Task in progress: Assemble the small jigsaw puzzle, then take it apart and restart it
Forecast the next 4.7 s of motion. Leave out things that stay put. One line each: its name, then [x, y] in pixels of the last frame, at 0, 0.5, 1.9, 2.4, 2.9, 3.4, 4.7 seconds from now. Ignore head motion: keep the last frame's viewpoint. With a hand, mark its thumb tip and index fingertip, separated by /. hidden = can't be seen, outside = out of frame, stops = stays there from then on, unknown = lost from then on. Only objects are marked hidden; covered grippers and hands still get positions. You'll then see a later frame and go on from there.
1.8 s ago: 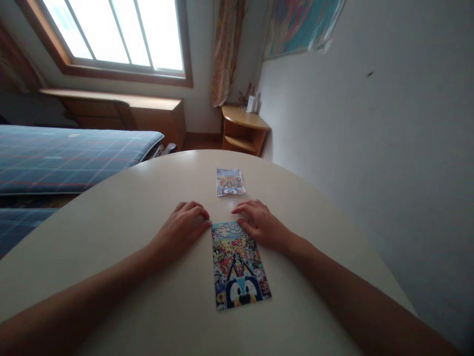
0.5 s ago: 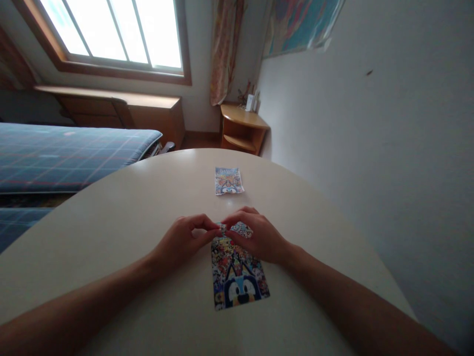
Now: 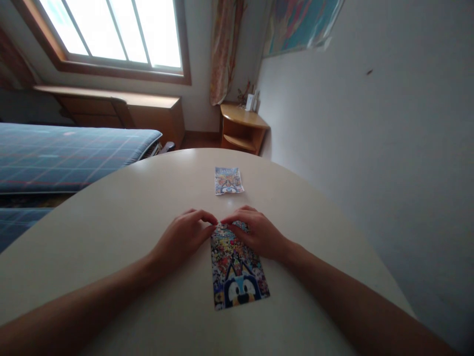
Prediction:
small colorful cartoon jigsaw puzzle: [237, 262] [237, 262] [237, 262] [237, 261] [230, 241] stops
left hand: [212, 225]/[215, 224] [211, 230]/[216, 226] [214, 235]/[218, 228] [222, 250]/[229, 235] [216, 237]/[219, 219] [221, 254]/[224, 219] [220, 241]/[222, 220]
right hand: [229, 228]/[221, 224] [228, 230]/[217, 227] [231, 230]/[222, 228] [239, 222]/[230, 223] [240, 214]/[235, 207] [231, 247]/[227, 211] [245, 211]/[240, 210]

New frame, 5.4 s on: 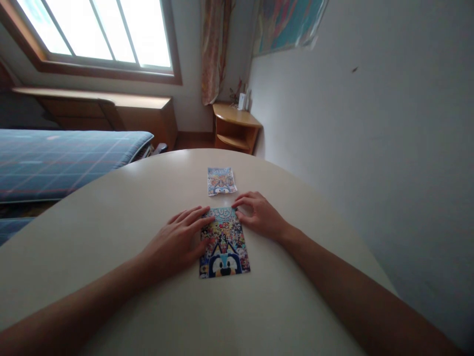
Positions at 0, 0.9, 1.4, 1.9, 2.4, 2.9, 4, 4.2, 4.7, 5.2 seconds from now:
left hand: [208, 238]/[216, 219] [205, 239]/[215, 218] [207, 241]/[215, 218] [208, 241]/[216, 218] [208, 241]/[216, 218] [208, 243]/[216, 219] [204, 226]/[212, 212] stops
right hand: [237, 213]/[232, 209] [234, 220]/[229, 208] [233, 224]/[228, 208] [233, 227]/[227, 207] [231, 230]/[226, 207] [234, 241]/[223, 209] [216, 281]/[204, 261] [216, 278]/[204, 265] [214, 273]/[204, 265] [214, 273]/[204, 265]

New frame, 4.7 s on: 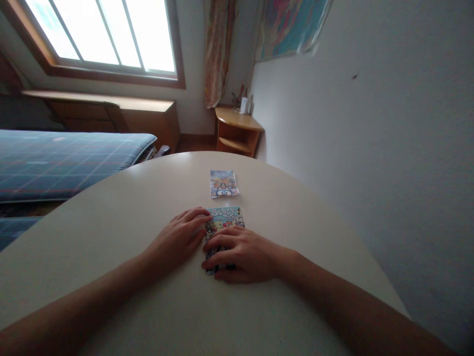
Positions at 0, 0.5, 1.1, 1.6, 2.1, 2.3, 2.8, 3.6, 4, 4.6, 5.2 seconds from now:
small colorful cartoon jigsaw puzzle: [225, 237] [225, 237] [241, 222] [260, 202] [266, 189] [266, 186] [266, 186] [266, 186] [266, 186] [263, 193] [258, 197]
left hand: [204, 228]/[213, 220] [203, 229]/[213, 221] [204, 230]/[212, 223] [204, 231]/[212, 225] [204, 232]/[212, 225] [203, 235]/[213, 226] [204, 239]/[215, 220] stops
right hand: [216, 279]/[205, 270] [216, 279]/[205, 270] [226, 251]/[223, 242] [247, 217]/[239, 209] [255, 202]/[247, 191] [252, 205]/[252, 190] [224, 236]/[220, 212] [225, 239]/[218, 217] [237, 216]/[233, 206] [251, 206]/[260, 200] [258, 198]/[263, 184]

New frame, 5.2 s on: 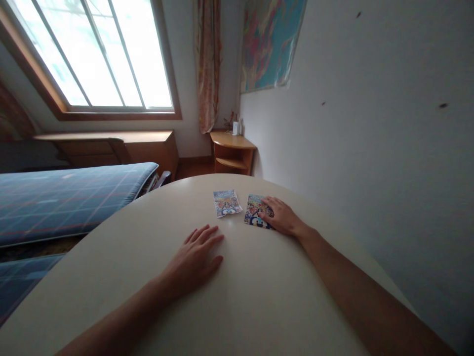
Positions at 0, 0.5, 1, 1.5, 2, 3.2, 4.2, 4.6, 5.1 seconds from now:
small colorful cartoon jigsaw puzzle: [260, 212] [253, 229] [232, 255] [231, 255] [230, 254] [219, 256] [218, 263] [217, 266] [217, 269]
left hand: [217, 257]/[224, 236] [221, 261]/[222, 231] [226, 282]/[226, 234] [225, 284]/[227, 234] [222, 261]/[220, 228] [213, 235]/[212, 229] [215, 236]/[212, 236] stops
right hand: [260, 213]/[262, 199] [250, 230]/[254, 210] [238, 227]/[241, 223] [237, 227]/[239, 228] [236, 226]/[234, 224] [232, 230]/[230, 225] [232, 231]/[227, 228] [229, 234]/[227, 232] [230, 237]/[228, 233]

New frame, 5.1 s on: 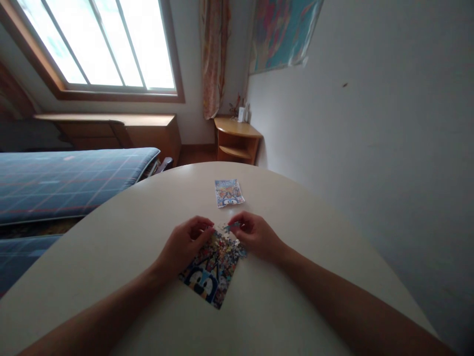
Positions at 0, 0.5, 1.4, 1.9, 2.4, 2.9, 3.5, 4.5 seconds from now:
small colorful cartoon jigsaw puzzle: [213, 265] [213, 269] [213, 275] [213, 274] [212, 275] [212, 276] [210, 278] [210, 280]
left hand: [215, 229]/[213, 228] [217, 232]/[215, 229] [218, 234]/[212, 234] [217, 231]/[217, 230] [216, 233]/[221, 231] [217, 234]/[219, 230] [217, 231]/[215, 229] [221, 249]/[225, 230]
right hand: [230, 230]/[228, 226] [224, 241]/[225, 238] [221, 243]/[221, 235] [227, 235]/[225, 233] [226, 238]/[225, 236] [230, 233]/[224, 229] [232, 228]/[226, 224] [228, 232]/[232, 235]

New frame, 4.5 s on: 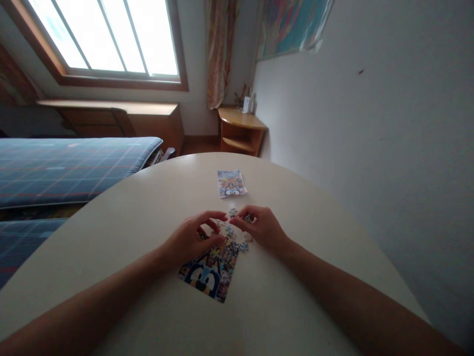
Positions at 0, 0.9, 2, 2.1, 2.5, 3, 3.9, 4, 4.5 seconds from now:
small colorful cartoon jigsaw puzzle: [210, 265] [212, 265] [219, 228] [218, 224] [211, 212] [210, 209] [204, 205] stops
left hand: [222, 236]/[226, 218] [220, 228]/[222, 224] [220, 224]/[215, 223] [218, 221]/[212, 220] [212, 212]/[207, 209] [209, 209]/[205, 205] [204, 204]/[199, 203] stops
right hand: [229, 221]/[234, 224] [229, 229]/[225, 220] [229, 216]/[230, 214] [229, 217]/[228, 212] [227, 220]/[227, 206] [238, 204]/[233, 202] [236, 212]/[234, 198] [236, 212]/[233, 198] [238, 208]/[230, 205]

